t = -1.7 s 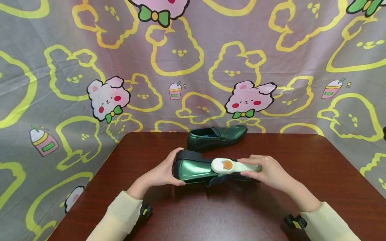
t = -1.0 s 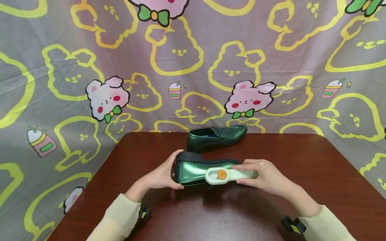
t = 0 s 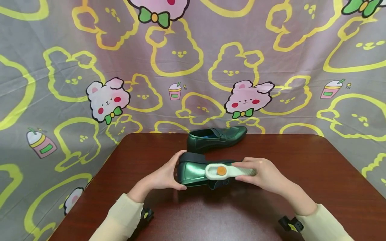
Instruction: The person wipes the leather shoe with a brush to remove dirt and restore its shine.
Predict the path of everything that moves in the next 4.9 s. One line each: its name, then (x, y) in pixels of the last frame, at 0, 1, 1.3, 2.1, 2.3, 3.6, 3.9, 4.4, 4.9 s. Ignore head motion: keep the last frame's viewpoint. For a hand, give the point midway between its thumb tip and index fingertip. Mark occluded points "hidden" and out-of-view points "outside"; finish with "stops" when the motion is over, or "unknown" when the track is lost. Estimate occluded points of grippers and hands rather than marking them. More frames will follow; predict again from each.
pale green shoe brush with orange button: (229, 171) (232, 160) (229, 171) (226, 170) (224, 178) (220, 173) (224, 156) (214, 166) (211, 164)
right hand: (234, 173) (237, 164) (233, 173) (231, 172) (229, 178) (225, 175) (228, 160) (218, 168) (216, 167)

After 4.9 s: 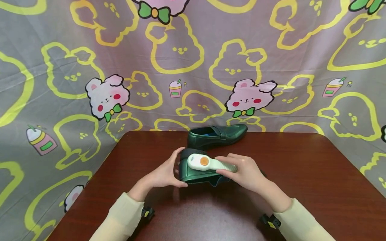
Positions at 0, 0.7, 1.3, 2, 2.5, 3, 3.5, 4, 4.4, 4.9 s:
pale green shoe brush with orange button: (211, 163) (210, 159) (210, 153) (195, 161) (198, 174) (208, 154) (194, 166) (212, 158) (222, 164) (223, 165)
right hand: (216, 166) (214, 163) (213, 158) (201, 165) (204, 175) (213, 161) (200, 169) (217, 162) (227, 168) (228, 169)

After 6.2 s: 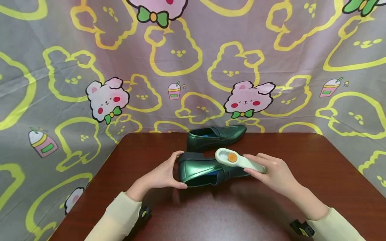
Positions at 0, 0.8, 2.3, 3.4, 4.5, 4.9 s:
green leather loafer: (217, 171) (215, 172) (219, 162) (243, 153) (258, 149) (258, 149)
pale green shoe brush with orange button: (239, 161) (245, 157) (255, 161) (266, 163) (264, 166) (262, 166)
left hand: (184, 169) (185, 171) (191, 162) (219, 153) (228, 148) (206, 141)
right hand: (245, 165) (250, 162) (259, 165) (271, 167) (270, 171) (267, 170)

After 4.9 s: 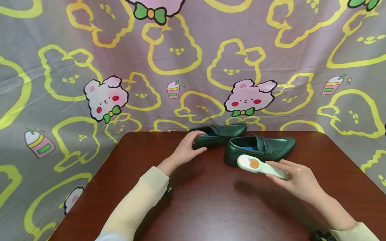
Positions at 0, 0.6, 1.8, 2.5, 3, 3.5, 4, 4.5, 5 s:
green leather loafer: (216, 136) (216, 136) (210, 138) (194, 139) (208, 148) (223, 173) (221, 167) (223, 168) (223, 170)
pale green shoe brush with orange button: (262, 167) (259, 168) (267, 165) (271, 161) (306, 152) (305, 149) (285, 150) (276, 150) (266, 149)
left hand: (206, 141) (195, 137) (189, 138) (165, 147) (174, 154) (190, 170) (190, 163) (190, 167) (189, 168)
right hand: (268, 171) (264, 172) (272, 169) (277, 166) (311, 155) (311, 153) (291, 155) (282, 154) (272, 154)

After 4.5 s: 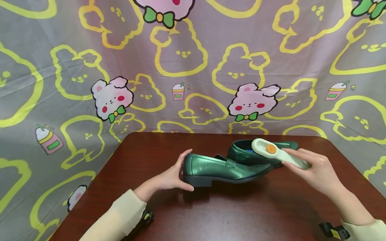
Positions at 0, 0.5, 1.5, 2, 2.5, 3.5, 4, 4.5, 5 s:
pale green shoe brush with orange button: (279, 154) (269, 153) (205, 160) (199, 161) (206, 150) (201, 175) (203, 165) (207, 171) (221, 150)
right hand: (285, 159) (274, 158) (211, 164) (204, 164) (210, 157) (207, 176) (209, 168) (212, 172) (225, 156)

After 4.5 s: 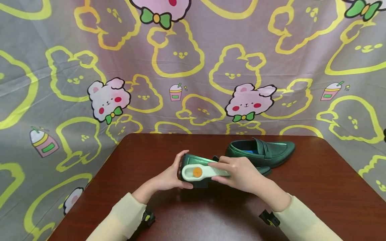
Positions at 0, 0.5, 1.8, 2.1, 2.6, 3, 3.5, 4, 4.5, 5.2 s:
pale green shoe brush with orange button: (205, 172) (218, 151) (215, 172) (218, 166) (216, 169) (222, 158) (226, 153) (223, 170) (231, 153) (232, 152)
right hand: (210, 173) (223, 156) (219, 174) (222, 167) (221, 171) (226, 162) (231, 156) (228, 172) (236, 155) (235, 156)

